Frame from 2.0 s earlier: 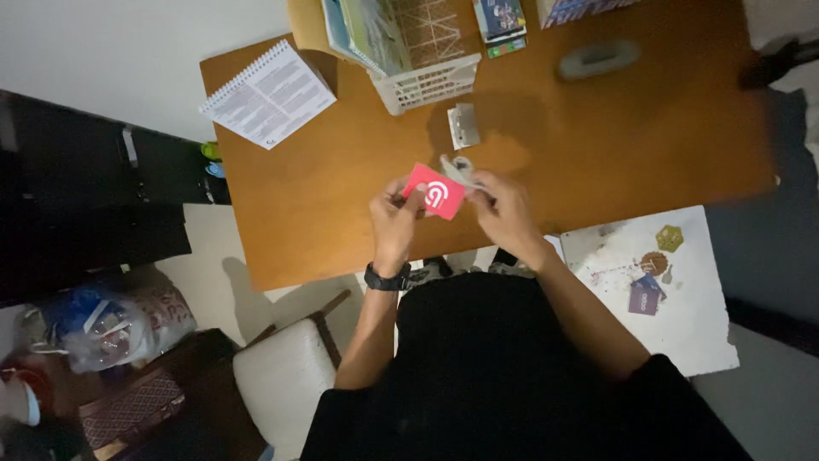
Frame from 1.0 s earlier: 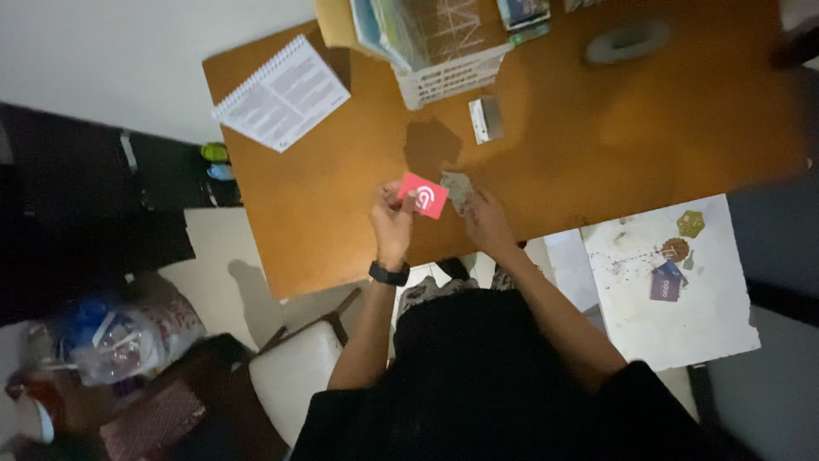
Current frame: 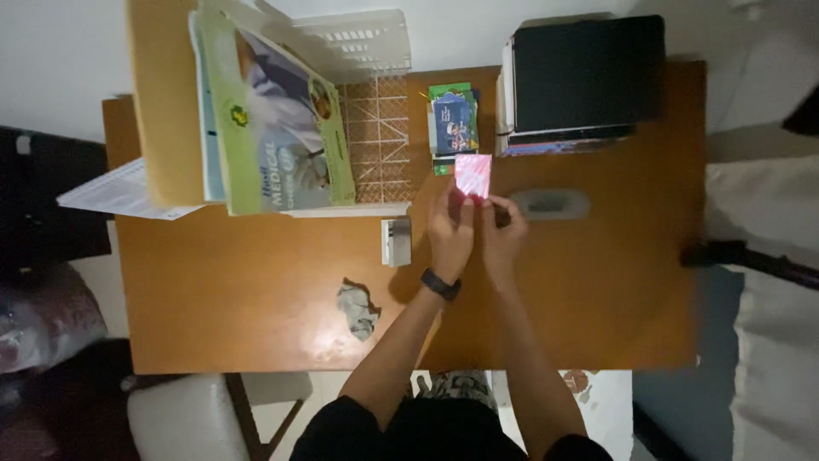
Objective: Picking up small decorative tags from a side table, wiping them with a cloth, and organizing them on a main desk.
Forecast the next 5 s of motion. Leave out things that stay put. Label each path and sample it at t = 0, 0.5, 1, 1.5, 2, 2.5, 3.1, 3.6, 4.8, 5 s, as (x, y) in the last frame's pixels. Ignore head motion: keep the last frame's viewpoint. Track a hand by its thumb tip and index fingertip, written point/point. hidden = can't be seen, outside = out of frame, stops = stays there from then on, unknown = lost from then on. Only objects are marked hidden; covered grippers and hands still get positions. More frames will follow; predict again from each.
red card with white logo: (472, 177) (467, 111) (399, 230) stops
purple odoo card: (545, 418) (545, 418) (545, 418) (545, 418) (545, 418) (545, 418) (545, 418) (546, 443) outside outside
left hand: (469, 200)/(453, 177) (463, 141)/(442, 125) (479, 157)/(456, 137) (438, 428)/(442, 401) outside outside outside/(541, 460) outside outside outside
right hand: (490, 202)/(487, 200) (468, 159)/(471, 147) (473, 173)/(480, 158) (486, 384)/(489, 374) outside outside outside outside outside outside

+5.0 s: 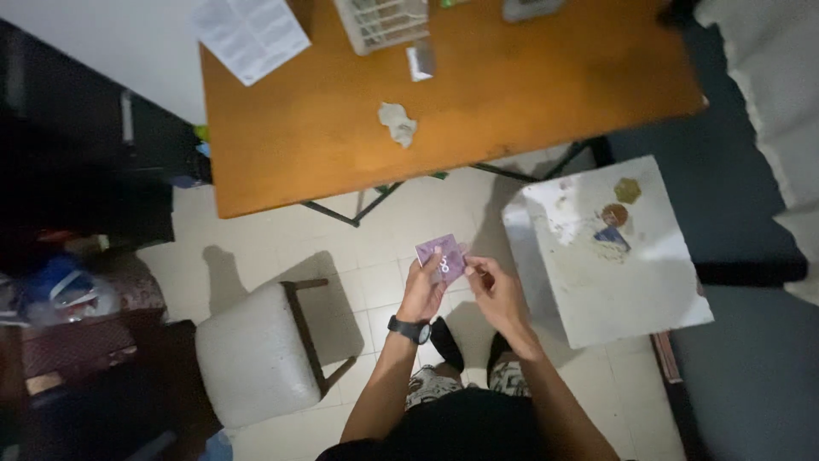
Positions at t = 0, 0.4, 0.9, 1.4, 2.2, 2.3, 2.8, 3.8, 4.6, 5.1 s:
small grey cloth: (398, 124) (398, 124) (398, 125) (393, 97) (373, 50) (386, 53) (432, 16) (385, 78) (408, 65) (413, 48)
purple odoo card: (442, 260) (388, 186) (380, 144) (408, 106) (417, 78) (415, 70) (468, 56) (416, 92) stops
left hand: (437, 249)/(451, 244) (350, 170)/(389, 157) (342, 118)/(371, 106) (368, 85)/(407, 69) (356, 28)/(414, 26) (357, 17)/(419, 17) outside/(480, 3) (360, 47)/(415, 29) (376, 53)/(412, 49) (385, 58)/(401, 42)
right hand: (469, 273)/(470, 261) (444, 179)/(445, 171) (395, 122)/(395, 122) (411, 119)/(396, 105) (398, 98)/(373, 59) (424, 106)/(394, 66) (457, 82)/(435, 34) (416, 140)/(383, 89) (441, 119)/(414, 80) (422, 84)/(424, 53)

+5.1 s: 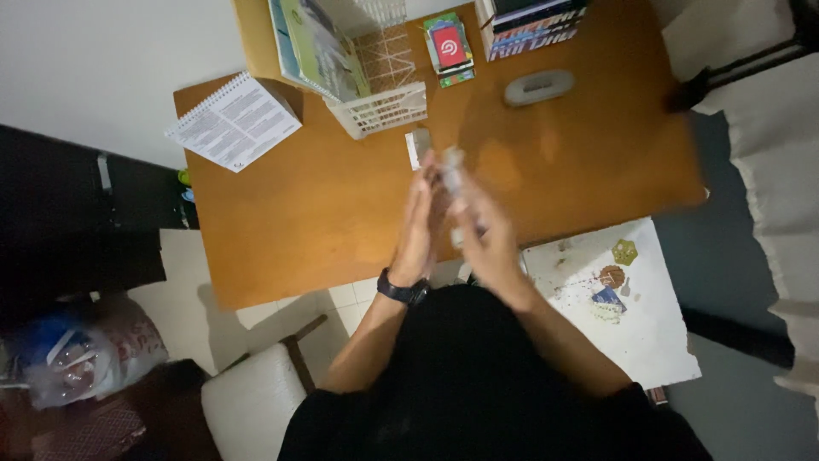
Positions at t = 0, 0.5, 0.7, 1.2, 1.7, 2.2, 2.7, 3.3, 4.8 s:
small grey cloth: (453, 179) (446, 194) (461, 160) (428, 188) (463, 190) (407, 203) (409, 183) (416, 184) (416, 184)
purple odoo card: (438, 195) (429, 200) (450, 218) (416, 210) (422, 196) (383, 201) (362, 211) (457, 163) (480, 29)
left hand: (421, 183)/(434, 153) (415, 181)/(441, 163) (451, 203)/(469, 210) (424, 195)/(422, 176) (406, 195)/(399, 194) (372, 206)/(366, 199) (346, 216)/(339, 212) (441, 163)/(437, 156) (484, 28)/(467, 29)
right hand: (459, 207)/(460, 174) (470, 238)/(445, 199) (489, 197)/(467, 163) (458, 225)/(433, 192) (482, 216)/(459, 184) (432, 232)/(404, 207) (412, 209)/(409, 188) (473, 170)/(475, 160) (494, 31)/(501, 16)

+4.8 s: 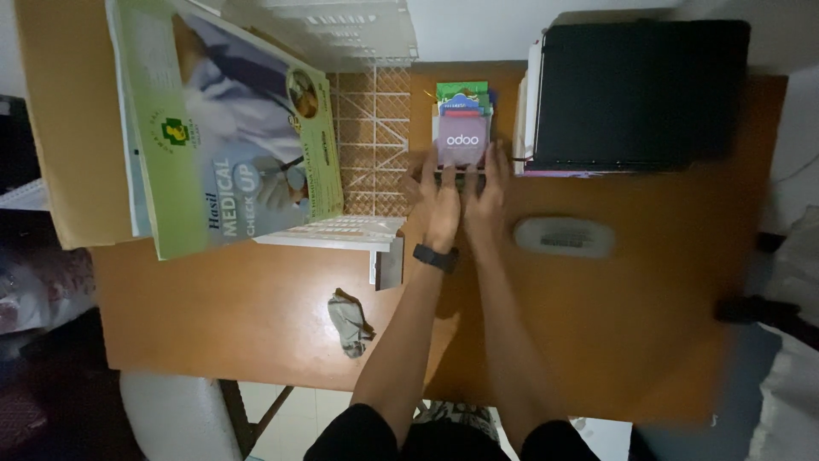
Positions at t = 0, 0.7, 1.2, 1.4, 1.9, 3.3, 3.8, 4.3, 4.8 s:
purple odoo card: (462, 141) (437, 137) stops
left hand: (456, 162)/(439, 145) (406, 450)/(416, 424) outside outside outside outside outside outside outside
right hand: (471, 166)/(491, 143) (471, 423)/(473, 407) outside outside outside outside outside outside outside

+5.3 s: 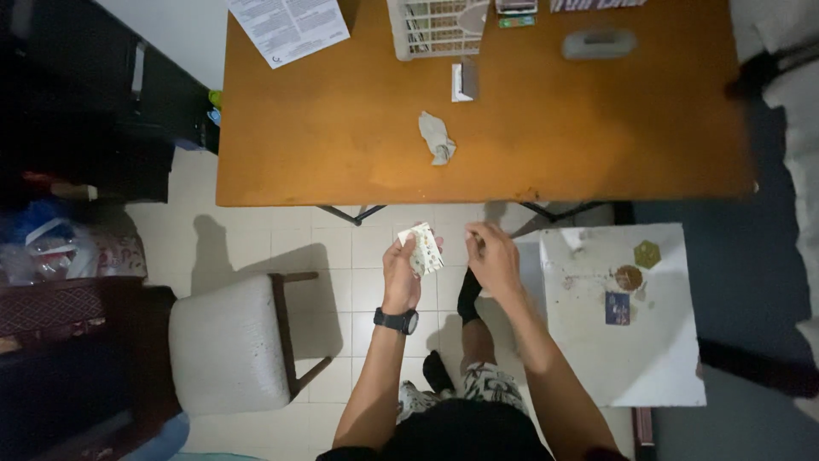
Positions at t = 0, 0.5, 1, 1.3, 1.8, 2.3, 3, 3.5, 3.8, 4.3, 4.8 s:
small grey cloth: (436, 137) (448, 135) (460, 112) (440, 113) (485, 107) (519, 131) (520, 129) (530, 74) (496, 88) (483, 107) (439, 126)
cream patterned card: (421, 248) (424, 184) (451, 164) (428, 126) (438, 136) (468, 137) (480, 136) (475, 121) (478, 126) (452, 118) (421, 128)
left hand: (410, 235)/(424, 226) (414, 167)/(428, 163) (440, 134)/(466, 138) (427, 121)/(451, 119) (420, 115)/(444, 119) (455, 109)/(481, 108) (462, 108)/(473, 108) (450, 95)/(461, 100) (477, 112)/(488, 112) (434, 93)/(442, 100) (406, 107)/(407, 124)
right hand: (469, 236)/(471, 229) (450, 147)/(449, 139) (460, 137)/(459, 117) (437, 139)/(438, 121) (476, 126)/(477, 101) (525, 130)/(525, 109) (525, 150)/(517, 129) (530, 101)/(528, 64) (503, 108)/(498, 77) (493, 103)/(490, 82) (439, 111)/(425, 111)

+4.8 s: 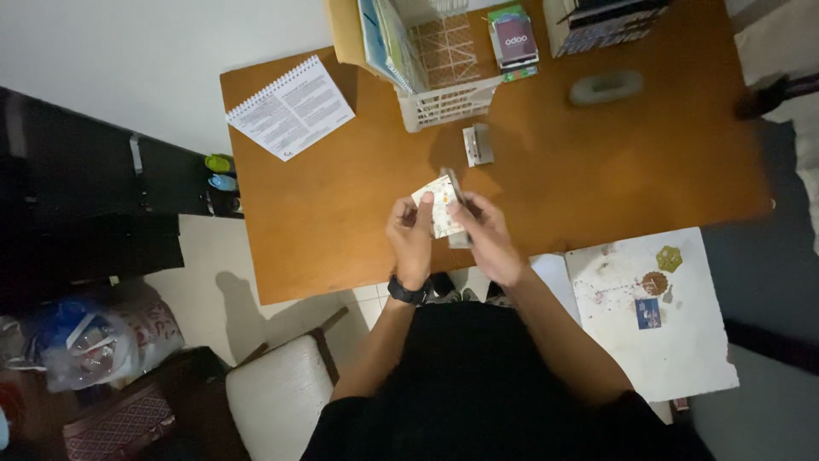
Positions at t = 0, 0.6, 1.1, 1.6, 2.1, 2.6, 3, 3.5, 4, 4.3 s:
small grey cloth: (457, 205) (440, 204) (453, 202) (466, 200) stops
cream patterned card: (439, 206) (393, 213) (497, 178) (564, 81) (541, 39) (535, 41) (518, 43) (518, 43) (518, 43) hidden
left hand: (427, 198)/(428, 212) (377, 203)/(383, 203) (497, 154)/(500, 153) (581, 68)/(566, 59) (570, 21)/(547, 21) (567, 24)/(539, 26) (600, 57)/(576, 45) (548, 258)/(545, 245) (538, 376)/(547, 367) (566, 400)/(573, 390)
right hand: (460, 207)/(446, 203) (443, 220)/(442, 202) (518, 184)/(518, 182) (595, 68)/(595, 64) (564, 43)/(574, 23) (557, 43)/(570, 18) (581, 83)/(585, 65) (577, 264)/(574, 259) (557, 397)/(555, 387) (604, 431)/(601, 422)

